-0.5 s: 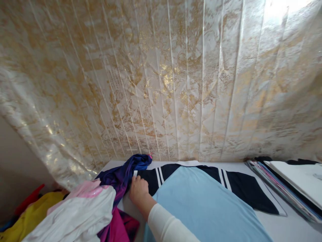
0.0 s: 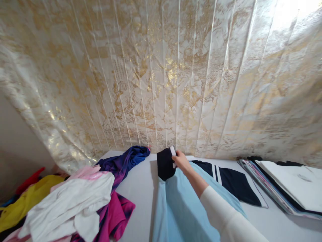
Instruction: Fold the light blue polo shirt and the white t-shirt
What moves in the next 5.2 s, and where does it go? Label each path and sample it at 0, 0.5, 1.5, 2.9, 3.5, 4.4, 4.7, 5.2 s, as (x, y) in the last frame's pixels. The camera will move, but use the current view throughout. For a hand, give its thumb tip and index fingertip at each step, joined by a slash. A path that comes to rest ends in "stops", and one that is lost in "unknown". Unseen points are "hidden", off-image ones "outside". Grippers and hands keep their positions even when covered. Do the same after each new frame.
light blue polo shirt with navy sleeves: (185, 198) (192, 201) (193, 196) (193, 197) (193, 197) (204, 193) stops
right hand: (169, 156)/(170, 155) (192, 170)/(192, 169) (197, 169)/(197, 169) (200, 169)/(200, 163) (199, 172)/(197, 168) (180, 181)/(173, 174) (173, 192)/(166, 189) (173, 193)/(166, 190)

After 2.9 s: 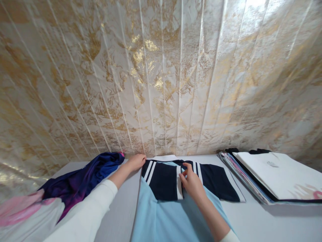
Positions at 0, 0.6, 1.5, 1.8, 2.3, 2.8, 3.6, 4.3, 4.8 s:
light blue polo shirt with navy sleeves: (175, 205) (175, 206) (185, 199) (182, 201) (183, 199) (184, 199) (184, 199) (184, 198) (184, 195)
left hand: (148, 162)/(147, 159) (149, 162)/(147, 158) (139, 172)/(138, 166) (140, 169)/(138, 162) (145, 165)/(149, 164) (142, 162)/(144, 164) (151, 162)/(150, 161) unknown
right hand: (181, 173)/(181, 164) (180, 175)/(178, 171) (156, 193)/(148, 186) (147, 211)/(138, 209) (147, 212)/(138, 210) (148, 212)/(139, 209) (148, 213)/(139, 210) (148, 217)/(139, 209) (156, 185)/(155, 189)

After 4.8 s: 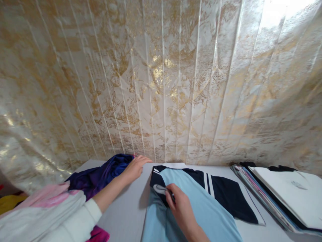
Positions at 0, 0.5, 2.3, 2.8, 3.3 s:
light blue polo shirt with navy sleeves: (195, 205) (184, 214) outside (173, 241) outside
left hand: (140, 167)/(151, 162) (159, 167)/(157, 163) unknown
right hand: (167, 190)/(165, 194) (187, 183)/(187, 171) outside/(152, 241) (147, 194)/(147, 180) (151, 193)/(150, 177)

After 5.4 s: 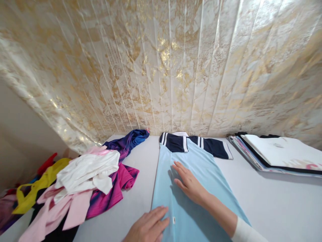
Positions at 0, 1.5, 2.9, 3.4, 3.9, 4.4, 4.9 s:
light blue polo shirt with navy sleeves: (194, 178) (184, 182) (179, 174) (178, 173) (177, 172) (184, 175) (179, 169)
left hand: (163, 229)/(170, 218) (195, 229)/(196, 220) unknown
right hand: (175, 180)/(172, 167) (200, 192)/(193, 183) (181, 137)/(182, 135) (179, 137)/(180, 134) (188, 146)/(182, 139) (188, 150)/(185, 144) (189, 151)/(184, 146)

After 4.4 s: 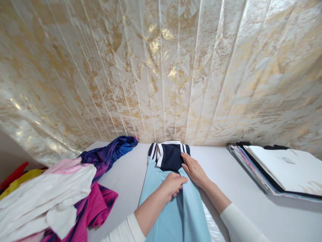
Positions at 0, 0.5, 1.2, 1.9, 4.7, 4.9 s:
light blue polo shirt with navy sleeves: (176, 200) (171, 191) (170, 187) (168, 192) (171, 218) (171, 218)
left hand: (186, 181)/(184, 186) (169, 165)/(168, 160) (163, 158)/(168, 151) (168, 156)/(170, 150) unknown
right hand: (183, 164)/(180, 155) (184, 165)/(178, 158) (183, 163)/(179, 154) (178, 157)/(174, 150) unknown

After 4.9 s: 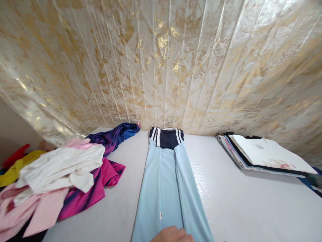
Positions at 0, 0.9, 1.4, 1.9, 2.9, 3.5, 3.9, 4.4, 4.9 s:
light blue polo shirt with navy sleeves: (169, 185) (169, 185) (169, 185) (169, 185) (169, 185) (168, 156) (169, 156) (169, 154) (168, 157)

